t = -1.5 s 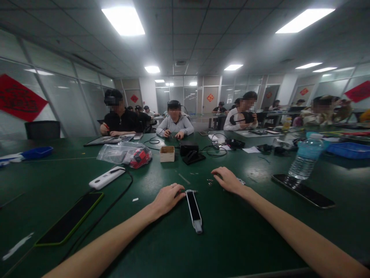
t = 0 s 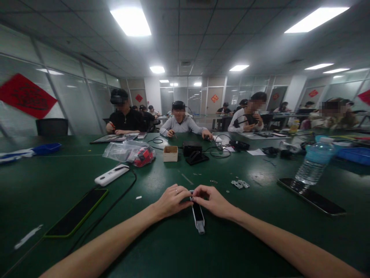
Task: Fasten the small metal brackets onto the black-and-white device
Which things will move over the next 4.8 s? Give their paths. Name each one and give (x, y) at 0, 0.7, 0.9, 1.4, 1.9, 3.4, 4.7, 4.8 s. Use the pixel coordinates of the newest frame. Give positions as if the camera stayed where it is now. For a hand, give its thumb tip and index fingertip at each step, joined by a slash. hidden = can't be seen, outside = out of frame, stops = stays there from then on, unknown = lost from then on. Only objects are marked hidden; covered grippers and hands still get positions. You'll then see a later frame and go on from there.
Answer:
left hand: (191, 202)/(191, 197) (190, 202)/(192, 198) (190, 202)/(193, 198) (189, 198)/(191, 194) (182, 194)/(185, 192) (184, 196)/(185, 193) stops
right hand: (193, 199)/(193, 199) (193, 200)/(193, 198) (193, 200)/(194, 198) (197, 193)/(198, 193) (202, 192)/(202, 191) stops

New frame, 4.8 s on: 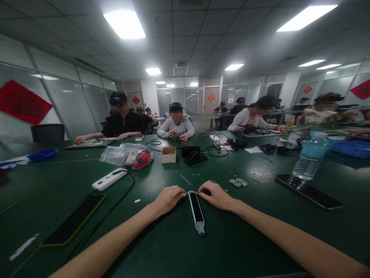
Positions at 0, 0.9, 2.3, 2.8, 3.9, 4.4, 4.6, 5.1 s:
left hand: (184, 195)/(186, 195) (182, 197)/(184, 194) (184, 197)/(184, 195) (186, 204)/(189, 203) (181, 199)/(181, 200) (182, 193)/(183, 193) stops

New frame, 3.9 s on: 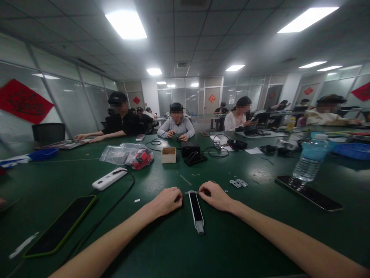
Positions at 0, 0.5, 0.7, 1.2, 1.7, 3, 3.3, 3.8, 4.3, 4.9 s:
left hand: (180, 200)/(181, 200) (182, 193)/(183, 194) (182, 193)/(184, 193) (184, 193)/(184, 193) (184, 195)/(185, 196) (184, 196)/(186, 198) (185, 195)/(186, 196) (184, 196)/(185, 197) (183, 190)/(183, 189) (183, 189)/(183, 189)

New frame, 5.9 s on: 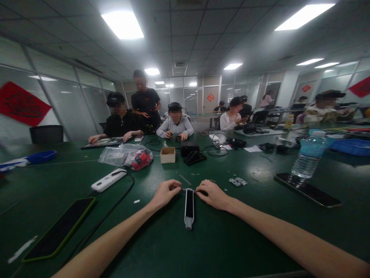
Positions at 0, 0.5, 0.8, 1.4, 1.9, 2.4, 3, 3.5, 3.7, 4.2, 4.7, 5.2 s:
black-and-white device: (190, 208) (190, 208) (189, 208) (190, 208) (190, 208) (190, 208) (196, 209) (203, 208) (205, 206) (206, 206) (206, 206) (199, 206)
left hand: (181, 189)/(182, 186) (182, 192)/(183, 189) (182, 191)/(183, 189) (183, 191)/(183, 190) (183, 190)/(183, 189) (183, 191)/(184, 190) (184, 194)/(184, 194) (186, 201)/(186, 199) (186, 202)/(186, 202) (188, 204)/(186, 202) (188, 205)/(184, 201) (184, 195)/(182, 195)

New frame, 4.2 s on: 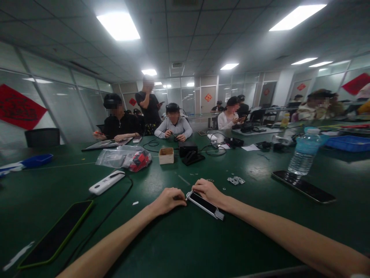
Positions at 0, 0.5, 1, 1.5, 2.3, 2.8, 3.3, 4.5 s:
black-and-white device: (205, 205) (205, 205) (198, 206) (193, 212) stops
left hand: (187, 204)/(185, 202) (187, 205)/(183, 201) (183, 195)/(181, 196) (185, 197)/(183, 197) (180, 198)/(181, 198) stops
right hand: (195, 190)/(192, 193) (195, 191)/(192, 194) (196, 190)/(193, 192) (195, 195)/(192, 195) (212, 181)/(211, 181) (212, 178)/(212, 180) (209, 178)/(209, 180) (212, 180)/(210, 181)

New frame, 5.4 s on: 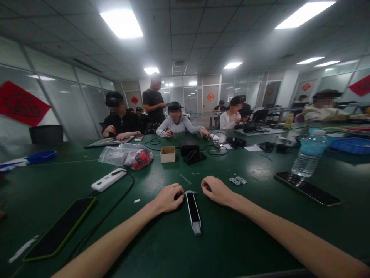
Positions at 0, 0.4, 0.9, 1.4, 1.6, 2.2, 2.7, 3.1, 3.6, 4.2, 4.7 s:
left hand: (183, 196)/(183, 197) (184, 196)/(183, 197) (184, 196)/(183, 197) (184, 196)/(184, 195) (184, 196)/(184, 195) (186, 194)/(186, 189) (191, 198)/(191, 195) (188, 197)/(190, 194) (180, 197)/(181, 195) (182, 195)/(183, 194) (184, 195)/(185, 193)
right hand: (203, 187)/(203, 188) (199, 190)/(198, 192) (199, 193)/(196, 193) (199, 194)/(196, 193) (199, 194)/(196, 193) (198, 189)/(196, 188) (193, 195)/(192, 194) (195, 197)/(192, 195) (199, 194)/(197, 193) stops

